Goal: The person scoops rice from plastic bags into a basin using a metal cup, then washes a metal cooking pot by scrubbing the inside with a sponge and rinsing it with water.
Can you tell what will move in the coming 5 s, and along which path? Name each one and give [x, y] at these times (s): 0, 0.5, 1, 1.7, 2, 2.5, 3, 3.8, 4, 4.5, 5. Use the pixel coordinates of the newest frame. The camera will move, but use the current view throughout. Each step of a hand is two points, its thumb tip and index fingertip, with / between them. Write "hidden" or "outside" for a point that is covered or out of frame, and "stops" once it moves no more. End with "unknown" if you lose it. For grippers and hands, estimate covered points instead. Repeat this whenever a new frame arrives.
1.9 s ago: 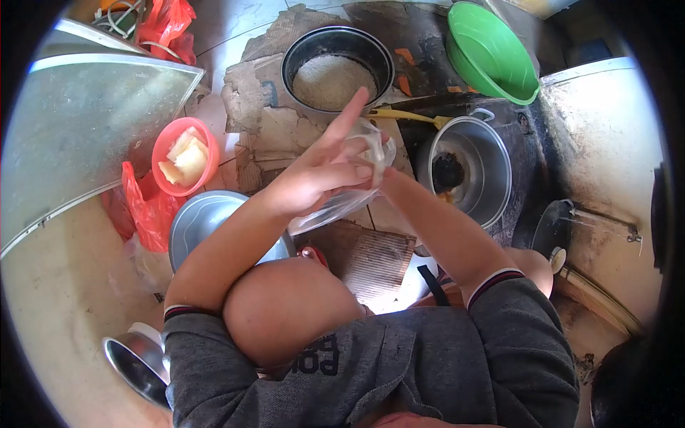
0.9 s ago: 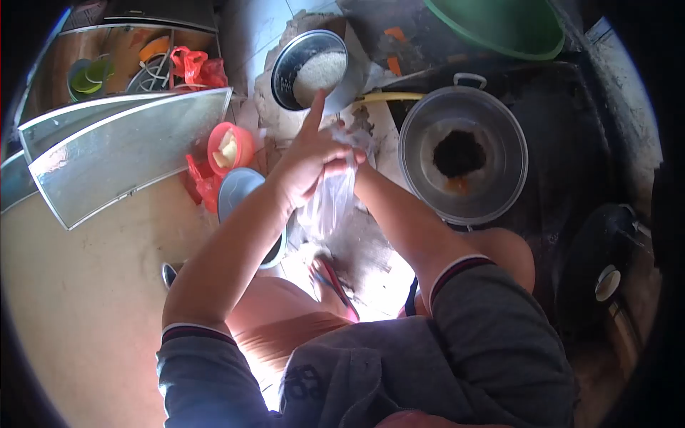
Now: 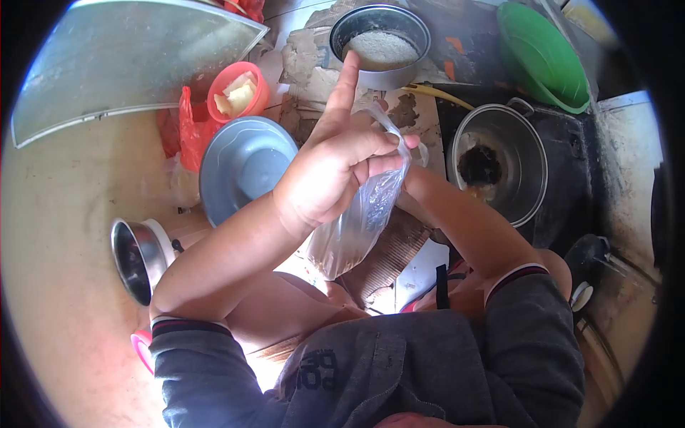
metal measuring cup: hidden hidden [373, 169] [309, 137] [220, 153] [186, 164] [265, 193] [265, 193] [265, 193] [267, 193] [268, 175]
clear plastic bag of rice: [359, 214] [361, 218] [371, 166] [344, 183] [317, 191] [301, 192] [300, 196] [333, 172] [319, 176] [301, 175] [282, 183]
left hand: [383, 138]/[350, 68] [381, 162]/[351, 87] [311, 208]/[307, 122] [295, 201]/[304, 169] [311, 224]/[325, 189] [299, 225]/[316, 189] [302, 221]/[318, 188] [303, 178]/[320, 133] [324, 181]/[332, 125] [247, 199]/[243, 184] [194, 173]/[212, 131]
right hand: [354, 191]/[332, 178] [363, 206]/[335, 194] [394, 156]/[379, 151] [314, 121]/[306, 108] [232, 174]/[204, 144] [210, 184]/[171, 177] [252, 169]/[252, 145] [369, 138]/[366, 118] [341, 157]/[336, 125] [342, 136]/[336, 97] [190, 132]/outside

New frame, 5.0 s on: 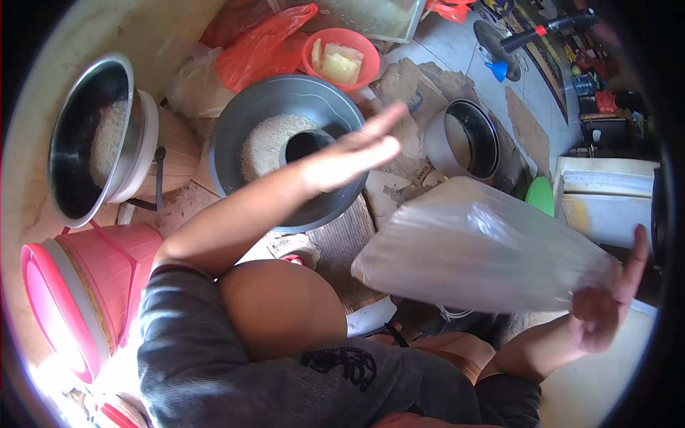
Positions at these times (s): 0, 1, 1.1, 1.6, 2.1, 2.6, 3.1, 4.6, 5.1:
clear plastic bag of rice: [476, 248] [333, 223] [332, 224] [316, 211] [299, 193] [380, 206] [432, 136] [352, 171] [353, 173]
left hand: [393, 147]/[397, 111] [325, 186]/[383, 201] [323, 184]/[380, 197] [314, 175]/[366, 183] [317, 162]/[362, 160] [353, 176]/[389, 185] [379, 243]/[407, 162] [398, 193]/[419, 198] [401, 194]/[423, 205]
right hand: [593, 286]/[627, 221] [305, 101]/[308, 79] [302, 102]/[304, 82] [294, 110]/[291, 102] [327, 129]/[313, 101] [487, 151]/[477, 67] outside [290, 111]/[281, 97] [294, 114]/[282, 102]

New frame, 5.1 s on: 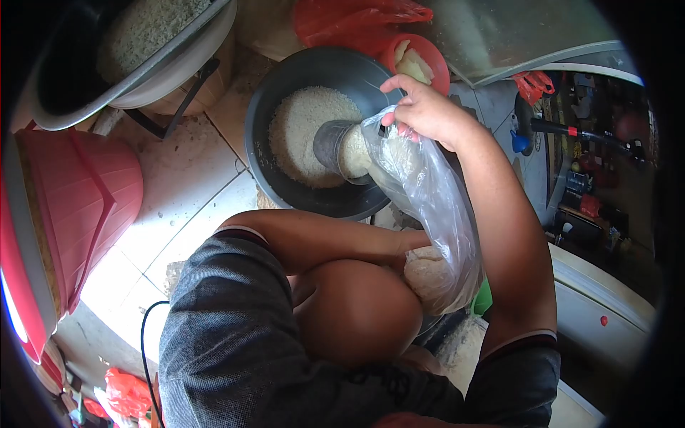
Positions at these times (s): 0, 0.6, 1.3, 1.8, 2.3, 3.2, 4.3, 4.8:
clear plastic bag of rice: [426, 203] [421, 189] [439, 197] [443, 206] [442, 209] [442, 221] [455, 185] [452, 193]
left hand: [454, 240]/[462, 253] [455, 216]/[462, 236] [468, 227]/[477, 240] [463, 221]/[482, 246] [465, 229]/[476, 248] [467, 247]/[479, 260] [471, 213]/[474, 231] [427, 218]/[430, 217]
right hand: [399, 116]/[384, 93] [412, 106]/[399, 86] [434, 109]/[419, 90] [424, 107]/[413, 91] [418, 110]/[400, 96] [419, 112]/[402, 101] [474, 112]/[459, 96] [518, 177]/[509, 160]

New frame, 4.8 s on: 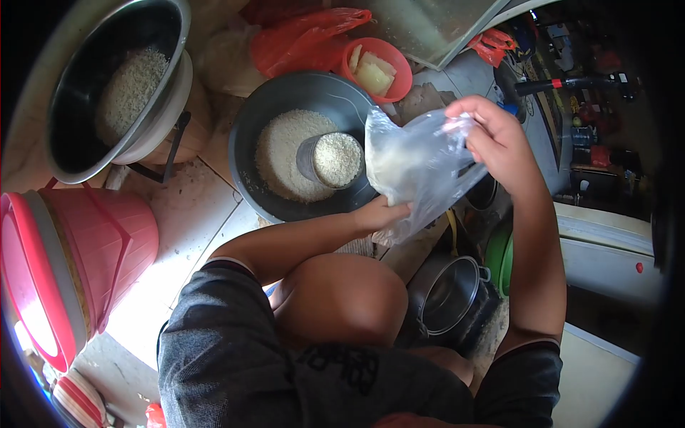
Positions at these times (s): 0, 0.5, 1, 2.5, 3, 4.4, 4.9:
metal measuring cup: [330, 159] [330, 159] [335, 142] [314, 135] stops
clear plastic bag of rice: [417, 171] [451, 193] [455, 201] [493, 198] [490, 130] [391, 147] [389, 147]
left hand: [408, 204]/[415, 203] [343, 207]/[345, 159] [343, 170]/[322, 110] [407, 248]/[426, 157] [450, 251]/[473, 189] [464, 185]/[489, 202] [470, 191]/[494, 213]
right hand: [466, 132]/[449, 118] [527, 205]/[518, 190] [527, 226]/[524, 208] [614, 194]/[614, 158] outside [330, 73]/[318, 74] [330, 76]/[316, 76]

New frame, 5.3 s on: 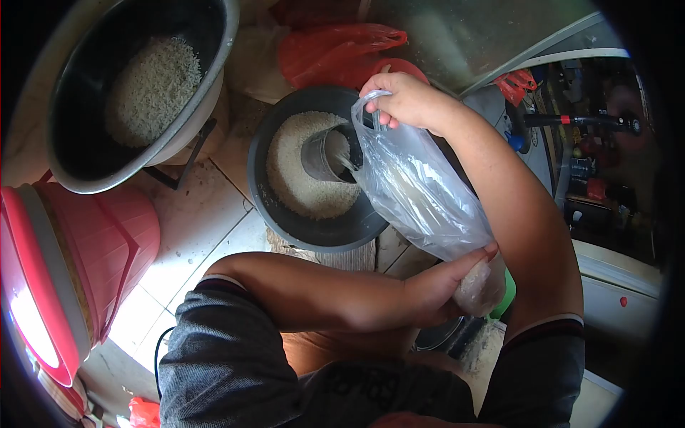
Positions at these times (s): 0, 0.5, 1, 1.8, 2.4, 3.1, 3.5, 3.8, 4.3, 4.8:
metal measuring cup: [331, 155] [331, 155] [331, 155] [331, 155] [347, 140] [321, 175] [344, 179] stops
clear plastic bag of rice: [423, 198] [425, 200] [418, 202] [441, 233] [450, 278] [445, 289] [449, 280] [445, 262] [431, 250] [428, 254]
red plastic bag of rice: [332, 57] [332, 57] [332, 57] [332, 57] [332, 57] [332, 57] [332, 57] [332, 57] [332, 49] [379, 54]
left hand: [487, 239]/[500, 264] [490, 252]/[500, 281] [479, 287]/[471, 295] [395, 273]/[399, 245] [362, 176]/[349, 115] [318, 164]/[342, 166] [354, 216]/[355, 171] [372, 174]/[368, 129] [389, 55]/[398, 33] outside
right hand: [380, 104]/[366, 101] [382, 105]/[367, 103] [392, 116]/[379, 113] [543, 248]/[541, 232] [518, 320]/[517, 307] [512, 333]/[513, 321] [519, 300]/[521, 288] [510, 285]/[510, 271] [479, 276]/[487, 254] [504, 241]/[516, 217]

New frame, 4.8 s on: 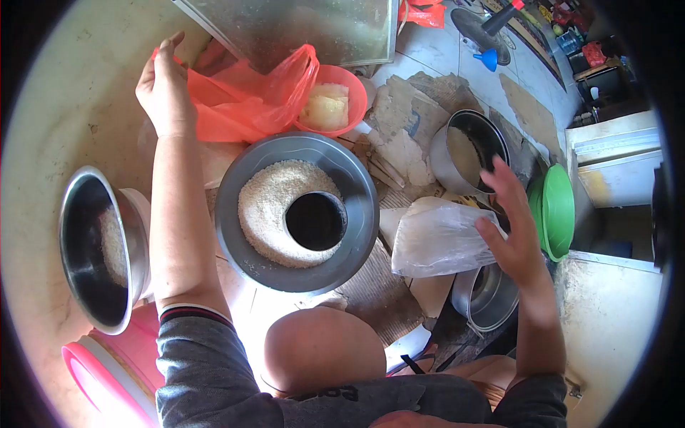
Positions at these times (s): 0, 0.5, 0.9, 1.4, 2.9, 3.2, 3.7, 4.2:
red plastic bag of rice: [248, 102] [169, 115] [279, 272] [620, 219] [416, 310] [396, 280] [396, 260] [379, 257]
right hand: [479, 218]/[487, 174] outside [455, 95]/[408, 53] [537, 333]/[544, 278] [261, 111]/[245, 101] [281, 174]/[272, 161] [300, 172]/[291, 159] [288, 164]/[283, 160]

